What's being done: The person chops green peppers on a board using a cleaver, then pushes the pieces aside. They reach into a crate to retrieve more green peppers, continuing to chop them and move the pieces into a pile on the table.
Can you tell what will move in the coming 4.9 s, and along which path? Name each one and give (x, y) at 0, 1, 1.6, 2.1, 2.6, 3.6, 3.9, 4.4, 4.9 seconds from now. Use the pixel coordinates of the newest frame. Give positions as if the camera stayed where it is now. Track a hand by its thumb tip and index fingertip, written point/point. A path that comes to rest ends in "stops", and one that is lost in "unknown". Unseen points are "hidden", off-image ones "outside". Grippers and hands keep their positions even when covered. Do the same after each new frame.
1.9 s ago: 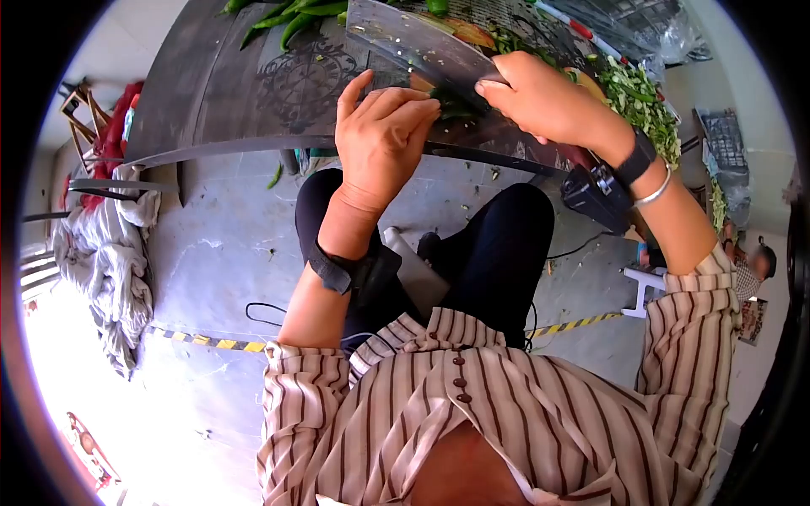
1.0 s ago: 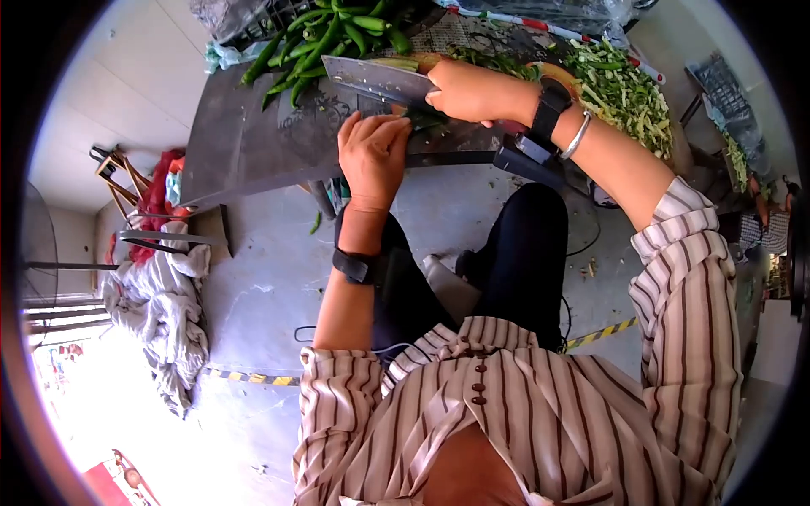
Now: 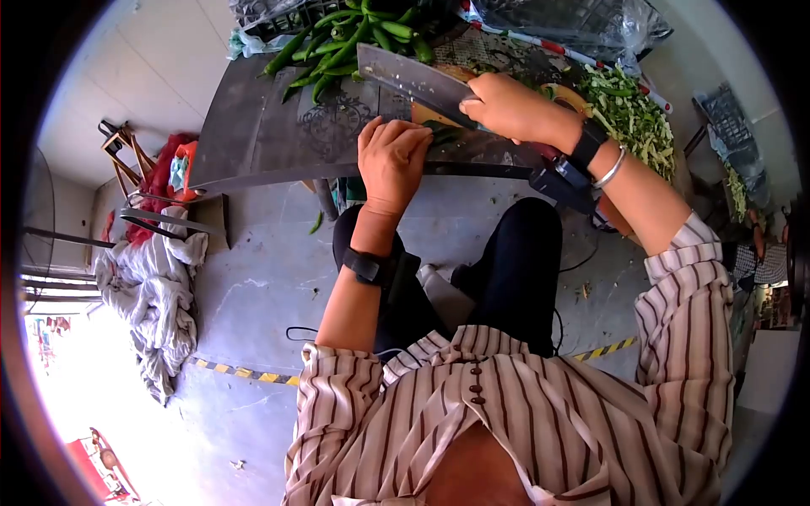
steel cleaver with wooden handle: (420, 83) (402, 91) (390, 88) (404, 74) (403, 95) (376, 91) (417, 73) (416, 100) (406, 96)
right hand: (462, 104)/(481, 114) (446, 111)/(459, 116) (444, 105)/(441, 108) (449, 97)/(461, 103) (451, 113)/(466, 114) (420, 105)/(435, 99) (452, 93)/(468, 104) (459, 118)/(482, 122) (449, 115)/(460, 112)

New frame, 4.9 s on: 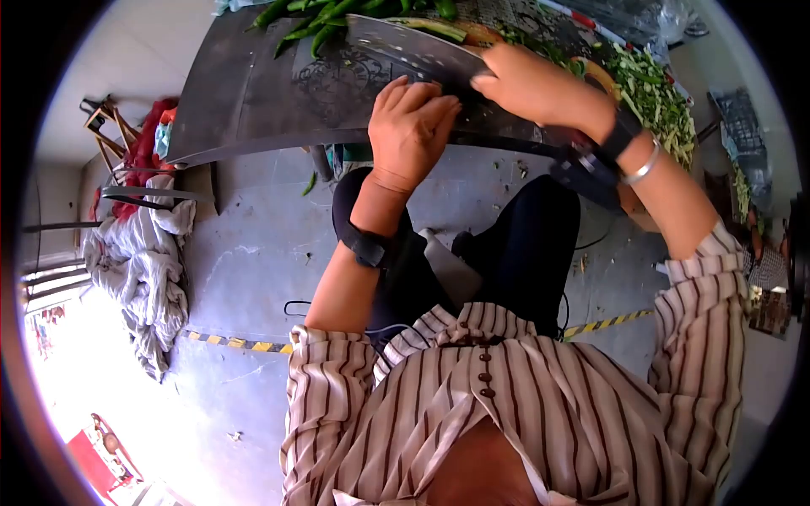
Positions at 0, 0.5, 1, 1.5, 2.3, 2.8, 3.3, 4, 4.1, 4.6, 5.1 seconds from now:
steel cleaver with wooden handle: (423, 53) (429, 38) (430, 60) (408, 50) (419, 31) (436, 67) (413, 57) (428, 64) (426, 68) (399, 52) (440, 63)
right hand: (473, 79)/(484, 77) (476, 67)/(492, 77) (480, 88)/(503, 92) (460, 78)/(481, 82) (461, 63)/(482, 72) (491, 93)/(518, 92) (466, 84)/(488, 86) (482, 95)/(510, 93) (481, 96)/(507, 92) (453, 76)/(468, 65) (492, 93)/(521, 104)

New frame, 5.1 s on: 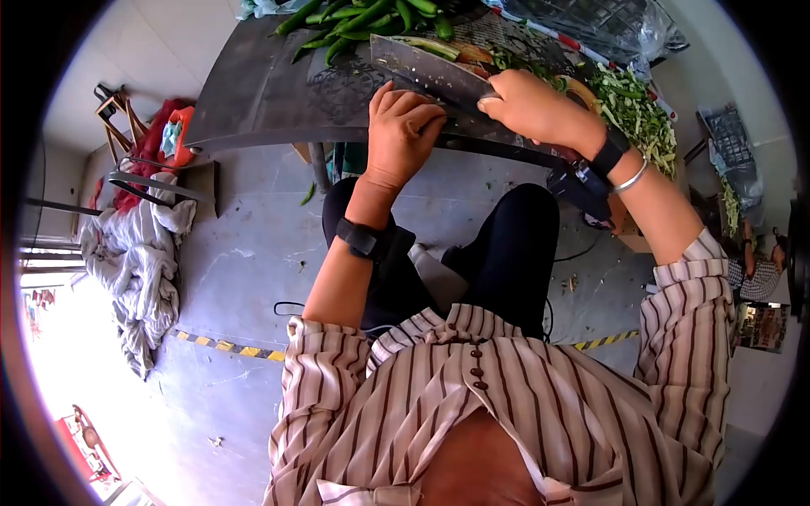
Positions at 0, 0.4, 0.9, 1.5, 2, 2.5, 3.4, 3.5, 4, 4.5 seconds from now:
steel cleaver with wooden handle: (435, 75) (434, 83) (392, 65) (515, 112) (485, 109) (595, 112) (568, 132) (565, 134) (572, 130) (534, 117)
left hand: (438, 118)/(439, 114) (441, 116)/(442, 114) (437, 114)/(438, 113) (374, 74)/(379, 58) (366, 81)/(374, 63) (366, 86)/(379, 67) stops
right hand: (479, 101)/(505, 111) (479, 108)/(506, 116) (432, 90)/(451, 95) (524, 148)/(526, 154) (492, 139)/(496, 146) (601, 142)/(598, 145) (582, 168)/(581, 173) (582, 171)/(581, 176) (588, 171)/(586, 176) (551, 149)/(551, 156)

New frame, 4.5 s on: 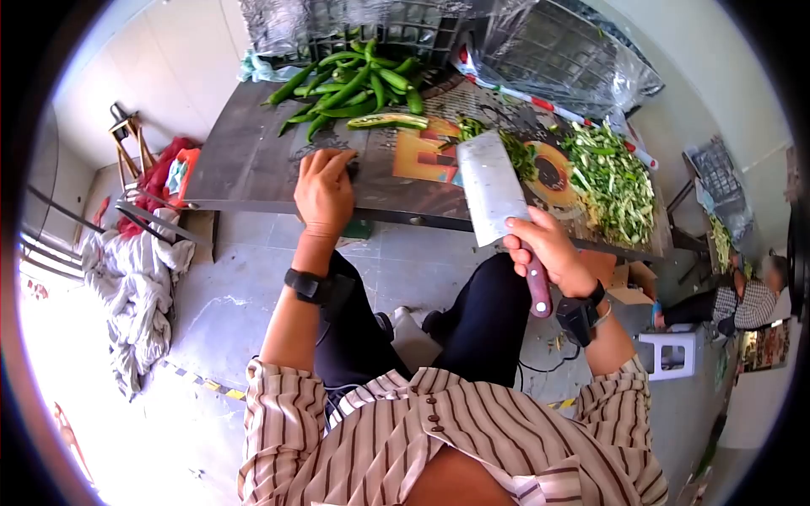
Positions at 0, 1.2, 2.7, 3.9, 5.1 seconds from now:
steel cleaver with wooden handle: (494, 190) (545, 212) (569, 220) (603, 212) (548, 157)
split green pepper half: (387, 120) (397, 124) (492, 213) (528, 186) (513, 200)
left hand: (341, 164)/(353, 152) (389, 132)/(395, 112) (502, 235)/(500, 186) (508, 196)/(513, 164) (517, 209)/(509, 193)
right hand: (509, 221)/(510, 227) (554, 250)/(551, 255) (572, 258)/(569, 264) (593, 249)/(591, 252) (537, 205)/(540, 209)

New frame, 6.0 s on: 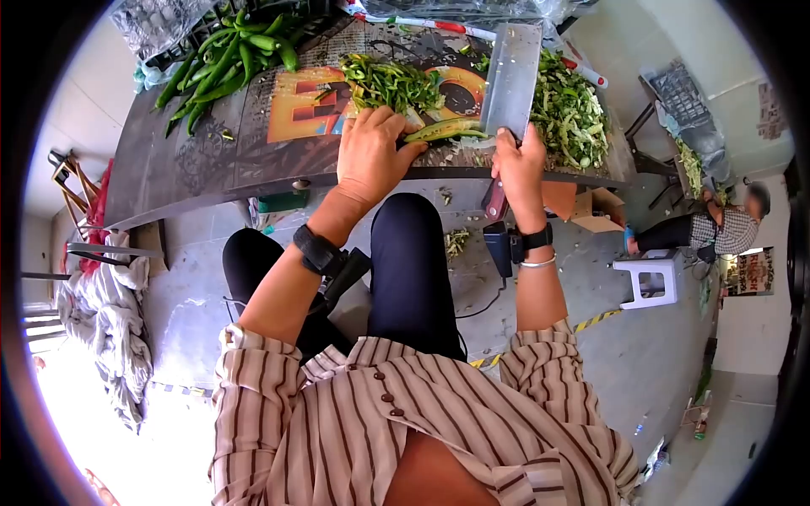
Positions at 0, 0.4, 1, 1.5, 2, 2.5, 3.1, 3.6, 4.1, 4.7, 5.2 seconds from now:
steel cleaver with wooden handle: (511, 86) (475, 75) (470, 74) (495, 76) (526, 78) (508, 85) (485, 73) (518, 85) (479, 77) (520, 77) (493, 78)
right hand: (498, 130)/(503, 135) (466, 132)/(470, 136) (466, 130)/(470, 122) (486, 122)/(490, 128) (511, 125)/(515, 134) (500, 127)/(502, 130) (481, 122)/(486, 129) (509, 123)/(509, 127) (477, 120)/(480, 125) (510, 121)/(513, 127) (489, 120)/(490, 123)

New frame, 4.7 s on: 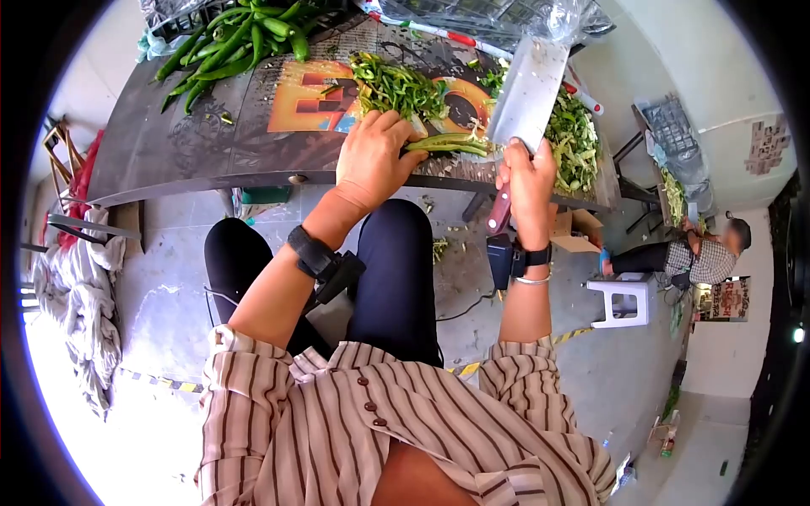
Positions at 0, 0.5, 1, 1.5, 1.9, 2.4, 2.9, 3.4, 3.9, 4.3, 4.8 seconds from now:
steel cleaver with wooden handle: (528, 99) (502, 96) (502, 99) (560, 133) (548, 138) (554, 133) (521, 166) (511, 171) (492, 165) (476, 166) (517, 165)
split green pepper half: (443, 144) (439, 142) (439, 143) (442, 145) (387, 90) (471, 101) (432, 132) (411, 122) (244, 104) (226, 123) (194, 127)
left hand: (421, 154)/(411, 142) (420, 153)/(408, 141) (420, 153)/(409, 142) (418, 150)/(410, 135) (350, 104)/(341, 82) (430, 110)/(422, 90) (408, 144)/(397, 129) (383, 136)/(374, 118) (209, 136)/(200, 119) (199, 154)/(189, 143) (182, 146)/(173, 129)
right hand: (513, 139)/(514, 146) (492, 136)/(492, 139) (493, 141)/(494, 145) (541, 173)/(541, 179) (533, 179)/(532, 187) (534, 176)/(532, 180) (520, 204)/(515, 205) (516, 200)/(510, 202) (503, 199)/(499, 201) (490, 198)/(491, 203) (524, 198)/(523, 203)

